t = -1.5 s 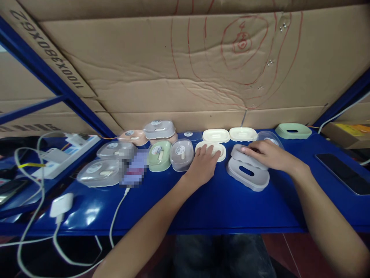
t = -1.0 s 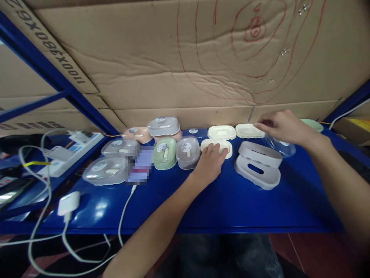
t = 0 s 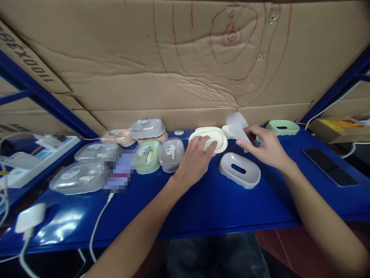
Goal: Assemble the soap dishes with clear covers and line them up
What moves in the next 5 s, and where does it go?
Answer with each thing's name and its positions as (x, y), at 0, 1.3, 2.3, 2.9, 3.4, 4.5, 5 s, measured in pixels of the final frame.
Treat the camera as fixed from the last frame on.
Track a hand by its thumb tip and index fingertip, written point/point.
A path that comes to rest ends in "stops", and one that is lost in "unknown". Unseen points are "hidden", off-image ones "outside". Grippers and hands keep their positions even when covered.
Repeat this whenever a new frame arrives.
cream soap dish base: (209, 140) (223, 144) (222, 149) (223, 151) (223, 152) (210, 146) (211, 146)
grey slotted soap dish tray: (239, 129) hidden (224, 149) (224, 151) (224, 151) (211, 145) (212, 145)
left hand: (212, 154)/(217, 144) (211, 139)/(214, 139) (217, 147)/(215, 142) (217, 144)/(214, 145) (219, 149)/(216, 143) (196, 133)/(202, 135) (198, 133)/(203, 135)

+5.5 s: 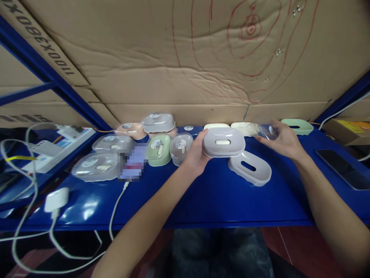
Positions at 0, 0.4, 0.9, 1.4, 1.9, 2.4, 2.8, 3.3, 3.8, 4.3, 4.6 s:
grey slotted soap dish tray: (224, 142) (224, 142) (232, 151) (233, 152) (234, 149) (239, 141) (236, 140) (232, 135) (215, 144) (215, 145) (208, 146)
clear soap dish cover: (267, 130) (267, 127) (235, 149) (235, 150) (236, 147) (238, 140) (234, 139) (232, 134) (215, 142) (214, 143) (208, 143)
left hand: (210, 128)/(215, 131) (210, 129)/(215, 132) (218, 130)/(226, 138) (218, 130)/(225, 141) (236, 142)/(231, 139) (235, 140)/(229, 135) (231, 136)/(225, 135) (237, 146)/(218, 122) (218, 147)/(209, 137) (225, 158)/(225, 145) (217, 159)/(218, 144)
right hand: (255, 137)/(269, 120) (254, 135)/(268, 114) (230, 171)/(228, 134) (230, 169)/(228, 134) (238, 155)/(238, 125) (245, 140)/(245, 133) (241, 153)/(243, 144) (243, 138)/(243, 140) (247, 134)/(245, 137) (251, 139)/(249, 139) (247, 153)/(248, 149)

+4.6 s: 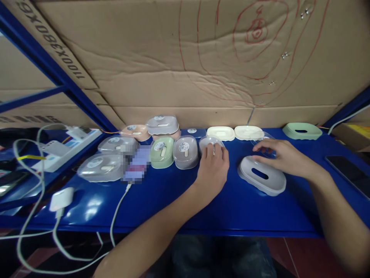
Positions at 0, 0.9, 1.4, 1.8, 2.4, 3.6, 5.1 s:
grey slotted soap dish tray: (262, 175) (262, 175) (259, 177) (263, 164) (216, 126) (243, 151) (240, 149)
cream soap dish base: (249, 133) (249, 133) (249, 135) (273, 121) (268, 149) (275, 143) (260, 151)
left hand: (221, 163)/(222, 148) (239, 171)/(235, 151) (245, 183)/(249, 184) (252, 176)/(254, 172) (213, 127)/(214, 128) (237, 163)/(244, 142) (241, 164)/(243, 143)

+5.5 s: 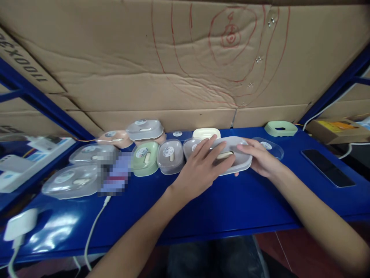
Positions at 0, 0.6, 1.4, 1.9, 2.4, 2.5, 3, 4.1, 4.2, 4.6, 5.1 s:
grey slotted soap dish tray: (192, 148) (192, 148) (192, 148) (192, 148) (192, 148) (192, 148) (192, 148) (192, 148) (192, 148) (193, 153) (202, 152)
clear soap dish cover: (192, 147) (192, 147) (192, 147) (192, 147) (192, 147) (192, 147) (192, 147) (192, 147) (192, 147) (193, 150) (202, 150)
grey slotted soap dish tray: (229, 155) (225, 155) (220, 154) (223, 159) (226, 156) (226, 156) (242, 151) (222, 157) (222, 156) (221, 155) (228, 155)
clear soap dish cover: (269, 148) (269, 148) (230, 150) (222, 158) (224, 156) (224, 156) (241, 150) (222, 153) (221, 152) (221, 152) (228, 152)
cream soap dish base: (206, 134) (206, 134) (206, 134) (206, 134) (206, 134) (206, 134) (206, 134) (206, 134) (211, 134) (250, 141) hidden
left hand: (210, 165)/(236, 157) (217, 147)/(214, 146) (205, 134)/(216, 141) (226, 154)/(219, 146) (229, 162)/(215, 143) (229, 162)/(216, 143) (230, 159)/(221, 142) (223, 175)/(227, 157) (221, 173)/(227, 157) (220, 170)/(227, 156) (227, 170)/(232, 155)
right hand: (236, 143)/(223, 143) (238, 149)/(232, 134) (234, 168)/(231, 131) (225, 179)/(218, 144) (233, 155)/(231, 147) (234, 156)/(234, 148) (249, 150)/(245, 142) (216, 129)/(215, 135) (221, 126)/(220, 135) (253, 140)/(260, 142) unknown

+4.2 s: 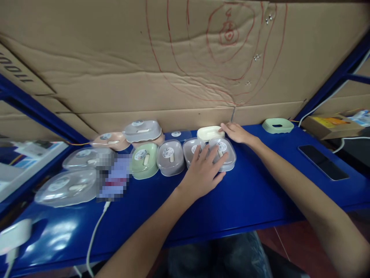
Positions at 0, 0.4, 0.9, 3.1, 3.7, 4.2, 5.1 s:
grey slotted soap dish tray: (194, 151) (194, 153) (201, 151) hidden (201, 135) stops
clear soap dish cover: (194, 149) (194, 151) (201, 149) hidden (201, 133) stops
grey slotted soap dish tray: (223, 154) (222, 154) (228, 153) hidden (223, 126) stops
clear soap dish cover: (223, 151) (222, 151) (229, 150) hidden (224, 126) stops
cream soap dish base: (210, 133) (250, 139) hidden (237, 148) (221, 150) (225, 149) (218, 146)
green slotted soap dish tray: (277, 125) (277, 125) (277, 125) (210, 140) (222, 150) (224, 150) (217, 147)
left hand: (223, 172)/(227, 156) (221, 168)/(227, 155) (228, 168)/(232, 153) (220, 162)/(197, 129) (233, 171)/(211, 136) (231, 170)/(212, 135) (231, 165)/(213, 138)
right hand: (221, 124)/(220, 134) (252, 138)/(259, 139) unknown

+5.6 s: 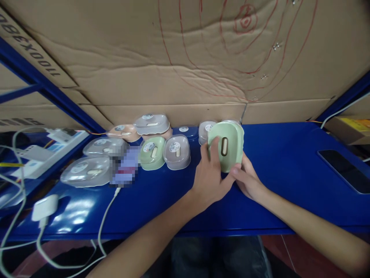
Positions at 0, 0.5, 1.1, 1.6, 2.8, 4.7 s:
cream soap dish base: (225, 147) (240, 139) (234, 146) (227, 155) (241, 144) hidden
green slotted soap dish tray: (225, 146) (226, 144) (237, 148) (228, 155) (241, 145) (243, 170)
clear soap dish cover: (185, 131) (185, 131) (185, 131) (185, 131) (185, 132) (242, 166)
left hand: (239, 165)/(222, 137) (234, 160)/(220, 137) (242, 173)/(227, 135) (228, 154)/(221, 150) (195, 142)/(190, 127) (235, 187)/(264, 162)
right hand: (229, 167)/(225, 137) (237, 154)/(226, 135) (232, 149)/(231, 143) (227, 158)/(228, 152) (242, 139)/(243, 140) unknown

